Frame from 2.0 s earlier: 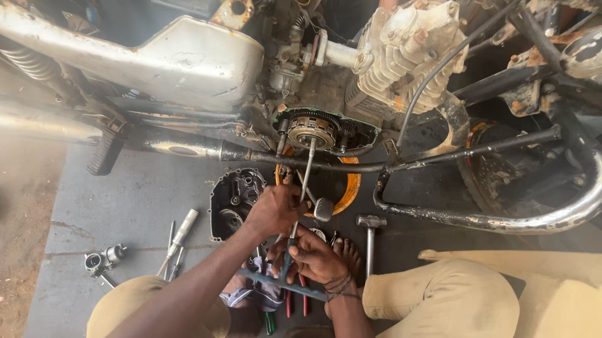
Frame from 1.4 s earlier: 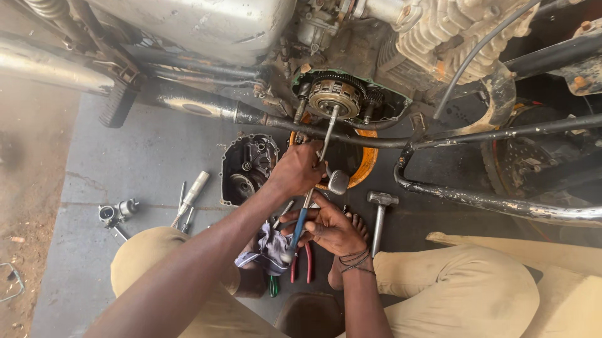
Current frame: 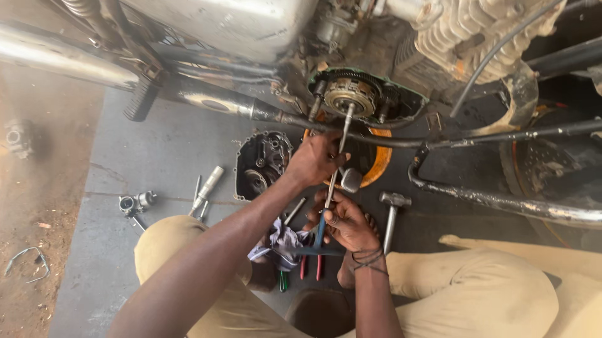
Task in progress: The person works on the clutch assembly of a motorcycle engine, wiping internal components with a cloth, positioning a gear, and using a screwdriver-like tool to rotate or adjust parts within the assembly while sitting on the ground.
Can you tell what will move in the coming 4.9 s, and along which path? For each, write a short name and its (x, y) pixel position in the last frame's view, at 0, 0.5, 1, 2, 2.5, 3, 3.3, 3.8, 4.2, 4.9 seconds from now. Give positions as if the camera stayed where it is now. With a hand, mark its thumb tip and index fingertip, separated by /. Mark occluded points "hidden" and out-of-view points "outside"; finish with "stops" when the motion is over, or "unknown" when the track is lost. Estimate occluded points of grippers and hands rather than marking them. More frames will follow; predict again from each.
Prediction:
left hand: (340, 159)/(340, 135) (342, 155)/(338, 127) (341, 152)/(338, 128) (341, 154)/(337, 137) (345, 157)/(339, 147) (347, 159)/(338, 150) (346, 154)/(340, 127) (346, 153)/(339, 126) (345, 154)/(338, 125) (351, 147)/(344, 132)
right hand: (325, 216)/(316, 198) (323, 216)/(312, 199) (317, 214)/(312, 204) (322, 216)/(309, 199) (324, 219)/(313, 192) (322, 220)/(315, 187) (325, 218)/(320, 179) (324, 219)/(320, 178) (330, 219)/(323, 176) (318, 213)/(326, 171)

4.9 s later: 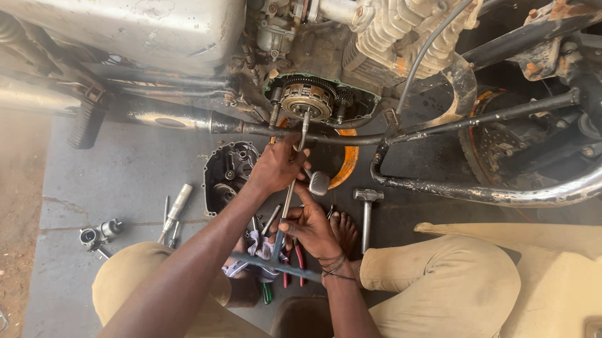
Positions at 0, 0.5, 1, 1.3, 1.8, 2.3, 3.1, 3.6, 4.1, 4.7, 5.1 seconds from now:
left hand: (308, 154)/(300, 140) (307, 121)/(296, 122) (307, 118)/(299, 124) (308, 119)/(298, 118) (309, 123)/(301, 117) (310, 122)/(301, 119) (311, 120)/(307, 125) (315, 121)/(303, 133) (316, 123)/(306, 124) (316, 122)/(305, 126) (309, 122)/(303, 118)
right hand: (283, 224)/(288, 180) (282, 227)/(277, 190) (286, 235)/(273, 200) (284, 234)/(273, 222) (277, 231)/(275, 220) (283, 238)/(271, 222) (286, 236)/(280, 222) (288, 238)/(276, 217) (292, 237)/(274, 213) (285, 239)/(272, 209) (290, 238)/(282, 194)

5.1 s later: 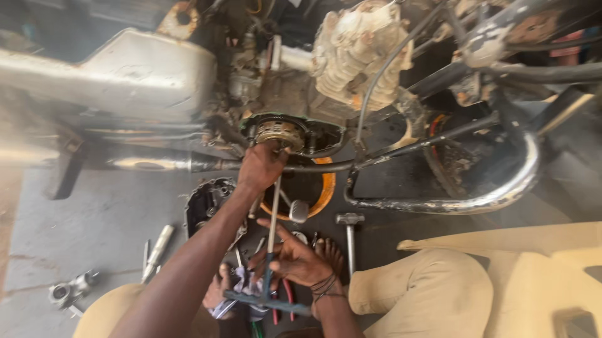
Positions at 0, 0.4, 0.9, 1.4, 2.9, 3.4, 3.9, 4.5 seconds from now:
T-handle socket wrench with blue handle: (273, 225) (274, 226) (268, 226) (265, 229) (266, 233) (265, 227) (262, 229) (263, 232)
right hand: (273, 261)/(263, 219) (269, 261)/(258, 220) (262, 262)/(254, 228) (255, 268)/(248, 243) (263, 258)/(252, 237) (263, 258)/(253, 235) (259, 262)/(251, 223) (260, 264)/(248, 243)

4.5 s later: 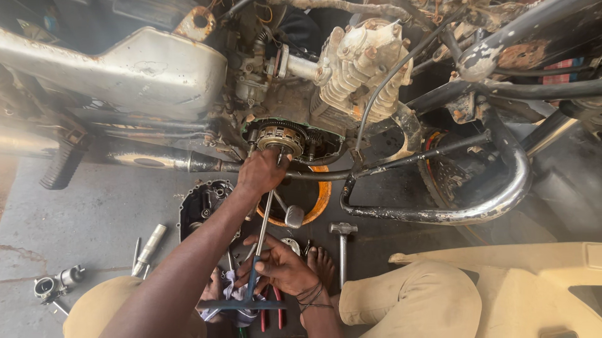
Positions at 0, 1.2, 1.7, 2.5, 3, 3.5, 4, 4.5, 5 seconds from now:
T-handle socket wrench with blue handle: (262, 233) (261, 234) (280, 235) (271, 231) (270, 227) (267, 230) (282, 221) stops
left hand: (288, 159)/(276, 153) (269, 141)/(276, 148) (273, 144)/(273, 145) (252, 159)/(259, 155) (257, 160)/(262, 154) (261, 159)/(262, 158) (257, 150)/(257, 151) (254, 149)/(246, 151) (246, 150)/(239, 145)
right hand: (259, 263)/(248, 242) (250, 277)/(243, 265) (273, 267)/(265, 251) (259, 257)/(259, 251) (257, 256)/(257, 251) (256, 255)/(254, 250) (269, 236)/(269, 245) (272, 237)/(272, 240) (278, 232)/(275, 240)

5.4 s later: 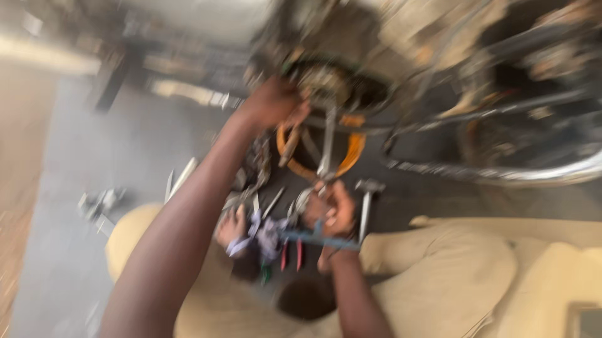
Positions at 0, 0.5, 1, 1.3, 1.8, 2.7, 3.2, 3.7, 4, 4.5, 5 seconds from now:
T-handle socket wrench with blue handle: (325, 169) (316, 173) (319, 175) (322, 173) (317, 175) (311, 174) (305, 177) stops
left hand: (301, 100)/(299, 111) (258, 157)/(257, 152) (277, 100)/(284, 104) (309, 90)/(296, 97) (330, 153)/(317, 152) (325, 161)/(315, 160) (322, 156)/(317, 155) (323, 157)/(318, 151) (319, 157)/(318, 153) (325, 159)/(313, 155) (334, 223)/(310, 186)
right hand: (336, 186)/(319, 192) (299, 193)/(302, 195) (310, 190)/(308, 193) (309, 188)/(307, 191) (312, 183)/(305, 192) (314, 183)/(294, 188) (309, 193)/(291, 192) (270, 219)/(266, 217) (268, 217)/(267, 214) (268, 220)/(268, 215) (285, 236)/(283, 231)

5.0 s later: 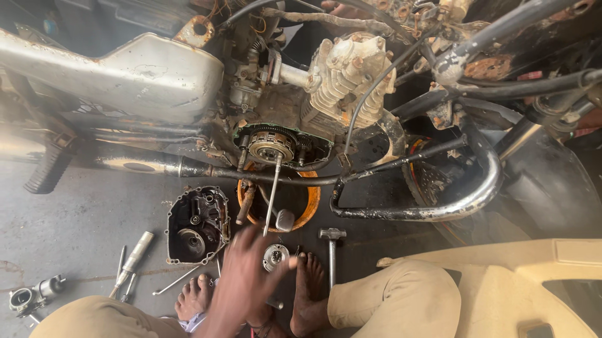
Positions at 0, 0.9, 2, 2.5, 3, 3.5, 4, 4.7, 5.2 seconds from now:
left hand: (295, 266)/(269, 233) (269, 273)/(257, 244) (228, 278)/(223, 260) (251, 267)/(233, 251) (219, 262)/(203, 269) (279, 301)/(274, 293) (285, 308)/(277, 302) (277, 219)/(264, 193) (282, 214)/(265, 209)
right hand: (253, 287)/(250, 282) (269, 285)/(266, 279) (251, 263)/(236, 253) (259, 255)/(247, 249) (257, 257)/(254, 257) (252, 250)/(254, 248) (253, 261)/(245, 249) (262, 265)/(258, 255) (257, 267)/(248, 240)

